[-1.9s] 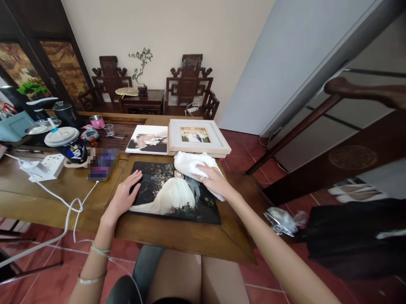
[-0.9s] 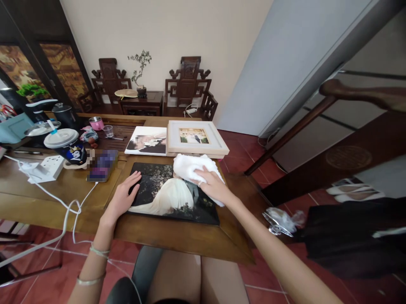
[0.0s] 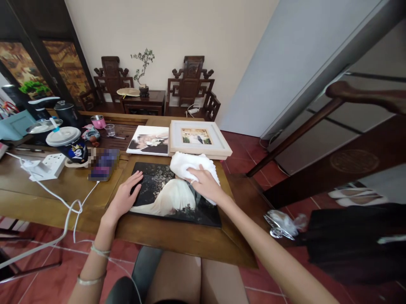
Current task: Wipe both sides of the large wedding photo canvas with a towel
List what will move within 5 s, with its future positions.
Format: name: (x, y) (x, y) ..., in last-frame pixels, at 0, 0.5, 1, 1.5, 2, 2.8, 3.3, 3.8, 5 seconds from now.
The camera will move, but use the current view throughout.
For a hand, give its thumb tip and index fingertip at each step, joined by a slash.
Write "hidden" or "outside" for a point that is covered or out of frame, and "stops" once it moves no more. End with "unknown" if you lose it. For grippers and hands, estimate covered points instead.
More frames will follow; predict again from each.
white towel: (193, 169) (181, 210) (174, 175) (176, 193) (157, 202) (157, 167) (203, 182) (197, 182) (197, 169)
left hand: (142, 184)/(146, 175) (142, 184)/(146, 174) (141, 184)/(146, 174) (141, 184)/(146, 174) (132, 179)/(138, 166) (142, 185)/(146, 177) stops
right hand: (192, 181)/(182, 178) (198, 239)/(176, 232) (172, 194)/(159, 186) (184, 213)/(166, 206) (160, 232)/(141, 226) (150, 173)/(146, 167) (207, 203)/(196, 199) (202, 200)/(193, 198) (196, 179)/(187, 177)

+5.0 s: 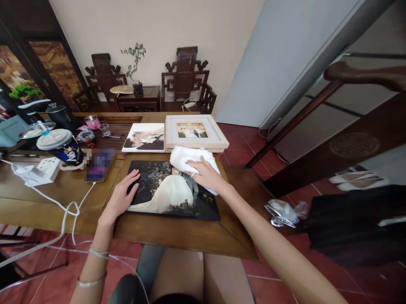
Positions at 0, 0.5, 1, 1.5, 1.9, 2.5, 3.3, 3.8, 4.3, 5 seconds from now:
white towel: (193, 164) (191, 206) (187, 167) (192, 194) (192, 173) (187, 172) (179, 173) (161, 208) (178, 173) (196, 167)
right hand: (192, 174)/(184, 173) (210, 236)/(191, 234) (187, 181)/(176, 179) (207, 219)/(194, 219) (189, 190)/(178, 186) (187, 188)/(175, 186) (179, 193)/(165, 186) (171, 239)/(151, 235) (169, 180)/(162, 177) (193, 178)/(185, 174)

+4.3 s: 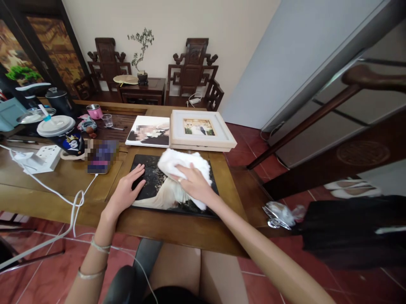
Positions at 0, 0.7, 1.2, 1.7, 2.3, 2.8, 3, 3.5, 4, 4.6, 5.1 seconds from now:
white towel: (184, 170) (202, 164) (190, 187) (203, 186) (203, 161) (204, 214) (200, 179) (199, 193) (185, 164) (178, 205) (171, 168)
right hand: (174, 176)/(167, 173) (198, 175)/(190, 171) (199, 210)/(183, 207) (208, 214)/(193, 209) (199, 169)/(194, 169) (223, 246)/(208, 245) (206, 199)/(198, 201) (207, 222)/(191, 216) (185, 180)/(173, 175) (193, 233)/(166, 223) (168, 187)/(155, 179)

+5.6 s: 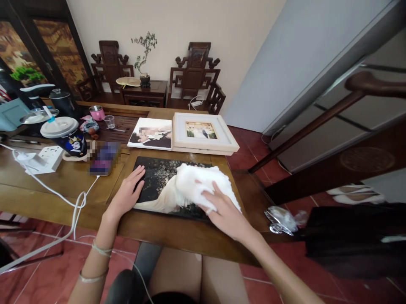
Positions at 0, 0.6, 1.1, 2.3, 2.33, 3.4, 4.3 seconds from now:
white towel: (204, 186) (166, 206) (160, 164) (198, 178) (200, 174) (206, 172) (204, 179)
left hand: (145, 181)/(148, 170) (136, 178)/(145, 169) (145, 182)/(148, 173) stops
right hand: (204, 207)/(194, 205) (176, 235)/(156, 232) (151, 161)/(147, 156) (194, 187)/(190, 181) (195, 181)/(192, 175) (201, 186)/(196, 188) (203, 198)/(193, 196)

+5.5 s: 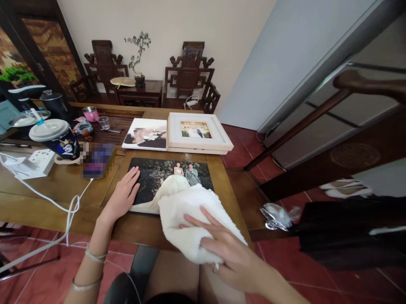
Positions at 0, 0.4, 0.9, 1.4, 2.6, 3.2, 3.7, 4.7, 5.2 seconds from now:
white towel: (195, 222) (183, 167) (170, 212) (165, 168) (166, 163) (192, 215) (202, 167) (155, 204) (182, 190)
left hand: (139, 184)/(143, 171) (140, 184)/(143, 171) (140, 184)/(143, 171) (135, 182)/(138, 166) (139, 182)/(143, 173) (140, 183)/(144, 173) (140, 183)/(144, 172) (122, 174)/(130, 163) (102, 164)/(110, 157)
right hand: (214, 255)/(201, 258) (177, 179)/(170, 176) (185, 246)/(160, 239) (157, 185)/(148, 177) (158, 172)/(155, 166) (207, 243)/(194, 245) (196, 181)/(188, 177) (162, 236)/(140, 232) (161, 225)/(165, 207)

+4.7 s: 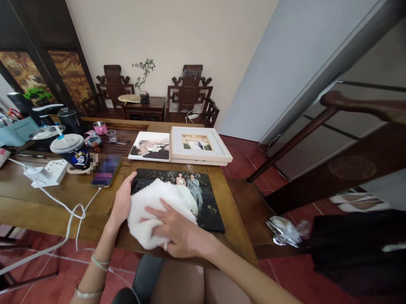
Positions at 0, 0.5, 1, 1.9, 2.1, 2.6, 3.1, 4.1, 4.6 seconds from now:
white towel: (160, 212) (185, 199) (212, 166) (251, 177) (206, 184) (211, 218) (202, 180) (216, 225) (209, 191)
large wedding photo canvas: (175, 198) (172, 195) (186, 167) (174, 196) (175, 199) stops
left hand: (130, 182)/(137, 173) (113, 173)/(120, 167) (147, 190)/(148, 180) (141, 183)/(138, 179) (143, 184)/(141, 181) (149, 193)/(140, 182) (150, 192)/(136, 195) (152, 205)/(151, 187) (153, 203)/(151, 187)
right hand: (166, 244)/(145, 239) (165, 232)/(169, 215) (189, 196)/(193, 183) (241, 202)/(231, 192) (213, 203)/(191, 196) (230, 253)/(201, 248) (204, 197)/(187, 190) (241, 263)/(207, 255) (215, 215)/(193, 208)

